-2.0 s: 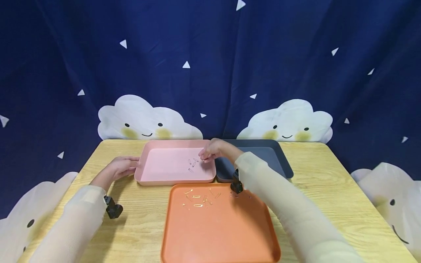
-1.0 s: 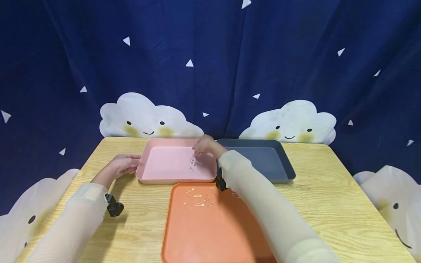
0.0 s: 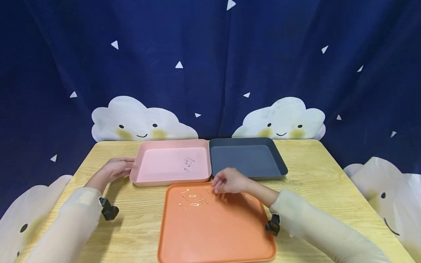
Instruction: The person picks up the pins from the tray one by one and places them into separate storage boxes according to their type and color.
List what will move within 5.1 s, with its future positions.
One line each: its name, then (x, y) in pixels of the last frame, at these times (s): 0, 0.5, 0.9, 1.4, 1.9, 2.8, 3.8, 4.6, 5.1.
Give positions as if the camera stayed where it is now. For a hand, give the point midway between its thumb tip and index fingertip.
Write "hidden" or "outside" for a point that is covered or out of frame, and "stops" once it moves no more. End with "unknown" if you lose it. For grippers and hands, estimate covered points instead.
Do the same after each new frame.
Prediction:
silver safety pin: hidden hidden (228, 207) (227, 206) (227, 210) (213, 195) (200, 171) (190, 157) (182, 159)
right hand: (217, 190) (232, 198) (229, 206) (229, 204) (224, 203) (212, 191) (200, 170) (192, 156) (185, 156)

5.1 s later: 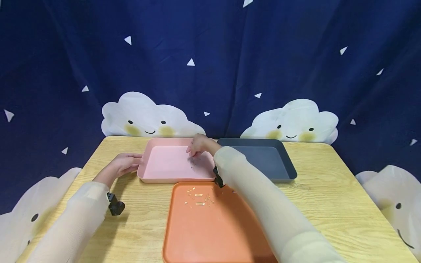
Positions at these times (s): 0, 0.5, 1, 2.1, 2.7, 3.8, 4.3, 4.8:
silver safety pin: hidden hidden hidden (254, 197) (253, 203) (235, 210) (226, 204) (220, 193)
right hand: (192, 155) (189, 154) (204, 162) (256, 199) (256, 201) (238, 208) (228, 202) (222, 191)

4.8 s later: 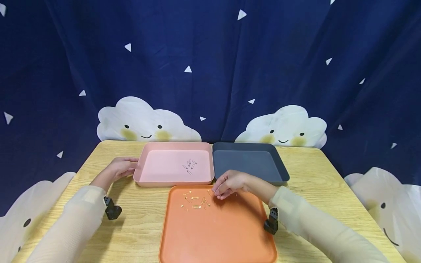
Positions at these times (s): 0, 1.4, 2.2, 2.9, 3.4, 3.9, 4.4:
silver safety pin: (216, 195) (196, 162) (193, 159) hidden hidden hidden hidden
silver safety pin: hidden hidden hidden hidden hidden (239, 197) (231, 209)
right hand: (217, 192) (198, 163) (196, 157) (203, 165) (224, 185) (240, 198) (234, 208)

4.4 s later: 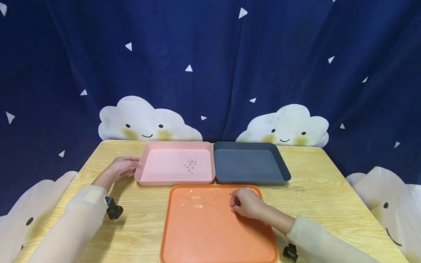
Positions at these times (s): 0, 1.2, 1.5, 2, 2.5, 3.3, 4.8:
silver safety pin: (232, 208) (227, 208) (228, 206) (222, 200) (213, 189) (202, 163) (195, 160)
right hand: (235, 208) (230, 207) (229, 204) (223, 197) (214, 186) (204, 164) (206, 163)

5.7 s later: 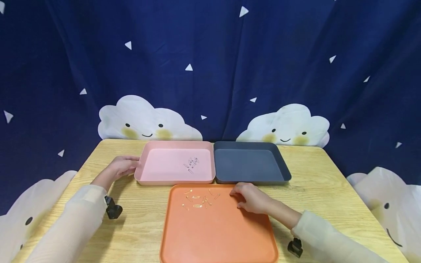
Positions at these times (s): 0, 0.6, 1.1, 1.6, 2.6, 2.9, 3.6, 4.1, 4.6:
silver safety pin: (232, 194) (225, 211) (223, 213) (221, 209) (216, 206) (214, 202) (199, 182) (197, 167) (192, 159)
right hand: (236, 200) (229, 215) (227, 212) (225, 209) (216, 203) (214, 198) (201, 181) (199, 166) (194, 158)

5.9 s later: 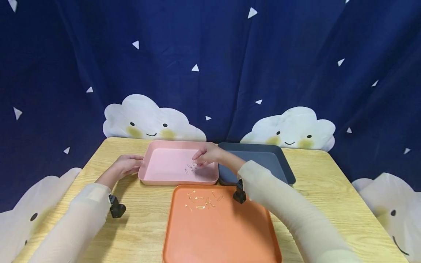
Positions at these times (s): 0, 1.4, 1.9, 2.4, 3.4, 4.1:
silver safety pin: hidden (241, 196) (233, 211) (233, 210) (232, 208) (229, 204)
right hand: (196, 162) (242, 202) (235, 216) (236, 209) (235, 209) (231, 204)

